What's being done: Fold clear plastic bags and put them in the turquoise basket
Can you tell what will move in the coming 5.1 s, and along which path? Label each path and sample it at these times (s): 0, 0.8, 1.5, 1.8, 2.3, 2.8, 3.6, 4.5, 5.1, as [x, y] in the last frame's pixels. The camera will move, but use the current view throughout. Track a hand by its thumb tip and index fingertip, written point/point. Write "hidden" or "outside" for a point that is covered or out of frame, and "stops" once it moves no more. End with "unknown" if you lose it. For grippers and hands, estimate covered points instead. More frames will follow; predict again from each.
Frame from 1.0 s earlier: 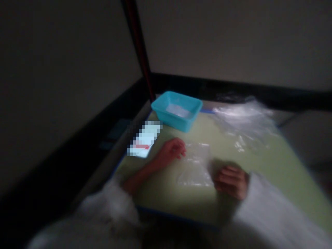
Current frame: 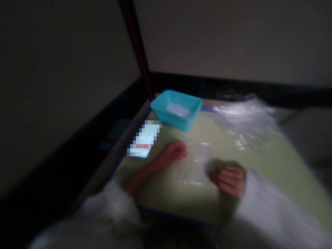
clear plastic bag: [195, 164] [195, 156] [197, 149] [196, 150] [197, 151] [196, 152] [196, 153] [195, 152] [200, 153]
left hand: [186, 152]/[185, 152] [178, 147]/[178, 149] [179, 149]/[178, 146] [179, 155]/[179, 144] [179, 156]/[181, 146] [185, 138]/[186, 141] [182, 142]/[184, 144] [202, 157]/[205, 148] [205, 165]/[199, 146]

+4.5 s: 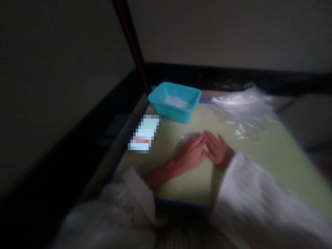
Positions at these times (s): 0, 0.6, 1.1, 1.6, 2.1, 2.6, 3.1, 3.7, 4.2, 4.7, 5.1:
clear plastic bag: [196, 143] [200, 144] [197, 144] [199, 144] [196, 147] [194, 150] [195, 150] [195, 151] [194, 150] [197, 153] [196, 153]
left hand: [203, 148]/[205, 140] [205, 156]/[199, 138] [196, 154]/[191, 136] [191, 157]/[194, 135] [175, 137]/[179, 125] [185, 143]/[190, 135] [192, 159]/[193, 138] [193, 158]/[195, 139] [189, 156]/[191, 158] [196, 168]/[202, 152] [197, 170]/[206, 154]
right hand: [204, 152]/[202, 136] [204, 150]/[203, 134] [205, 150]/[204, 134] [214, 140]/[209, 134] [214, 150]/[207, 141] [208, 170]/[201, 166] [208, 166]/[207, 168] [204, 166]/[205, 170] [205, 168]/[200, 168] [208, 172]/[211, 172] [208, 174]/[205, 170]

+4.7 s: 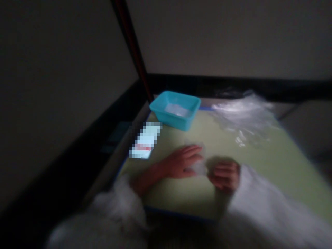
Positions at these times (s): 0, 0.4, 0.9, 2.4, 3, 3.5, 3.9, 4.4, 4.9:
clear plastic bag: [197, 160] [197, 160] [197, 159] [195, 157] [195, 157] [195, 156] [196, 156] [195, 154] [196, 153]
left hand: [197, 176]/[203, 160] [198, 179]/[207, 162] [198, 178]/[206, 160] [188, 152]/[191, 142] [189, 173]/[187, 167] [189, 175]/[187, 166] [189, 175]/[187, 167] [190, 181]/[188, 167] [190, 167]/[191, 170]
right hand: [209, 181]/[212, 181] [209, 183]/[206, 179] [211, 186]/[206, 178] [207, 177]/[205, 174] [207, 172]/[208, 174] [207, 174]/[206, 172] [206, 171]/[206, 174] [208, 169]/[201, 167] [208, 171]/[200, 166]

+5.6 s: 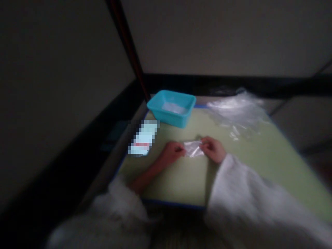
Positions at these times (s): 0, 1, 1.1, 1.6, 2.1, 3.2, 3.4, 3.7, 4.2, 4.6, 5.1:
left hand: [184, 152]/[184, 154] [185, 149]/[183, 149] [185, 148]/[183, 148] [189, 154]/[192, 145] [195, 168]/[192, 146] [195, 173]/[196, 149] [194, 173]/[195, 148] [190, 169]/[193, 145] [190, 158]/[193, 148] [187, 146]/[185, 149] [190, 148]/[187, 150]
right hand: [200, 146]/[201, 145] [190, 163]/[188, 146] [190, 164]/[188, 146] [190, 167]/[190, 143] [191, 171]/[190, 146] [192, 170]/[192, 145] [194, 167]/[192, 145] [201, 158]/[199, 157] [206, 152]/[204, 153] [204, 145]/[205, 140] [201, 149]/[199, 145]

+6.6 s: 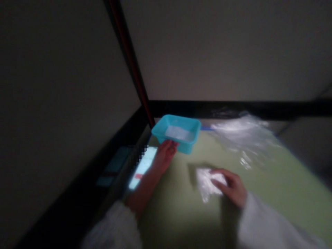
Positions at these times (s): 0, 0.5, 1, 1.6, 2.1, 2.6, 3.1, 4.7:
clear plastic bag: [209, 183] [231, 177] [234, 163] [218, 178] [210, 185] [209, 183] [208, 184] hidden
turquoise plastic basket: [177, 133] [195, 144] [209, 169] [209, 183] [210, 181] stops
left hand: [172, 142]/[170, 142] [177, 144]/[177, 144] [184, 156]/[185, 154] [185, 162]/[186, 158] [185, 162]/[186, 158] [186, 163]/[187, 159] [185, 162]/[186, 158] [187, 163]/[188, 160]
right hand: [212, 180]/[210, 176] [233, 173]/[231, 168] [238, 163]/[240, 142] [228, 174]/[218, 168] [218, 181]/[197, 172] [220, 192]/[193, 176] [218, 186]/[194, 163] unknown

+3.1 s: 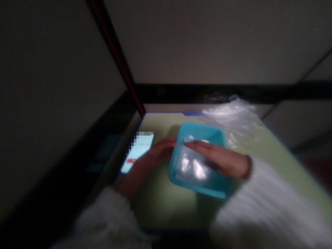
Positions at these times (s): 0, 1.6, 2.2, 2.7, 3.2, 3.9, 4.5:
clear plastic bag: [197, 163] hidden [196, 160] [196, 160] [191, 148] [185, 132] [173, 123]
turquoise plastic basket: [200, 159] [201, 159] [201, 159] [201, 159] [202, 161] [187, 130] [171, 122]
left hand: [176, 146]/[177, 142] [178, 147]/[179, 143] [179, 148]/[179, 144] [179, 148]/[179, 146] [179, 148]/[180, 145] [168, 131]/[167, 131] [161, 126]/[158, 129]

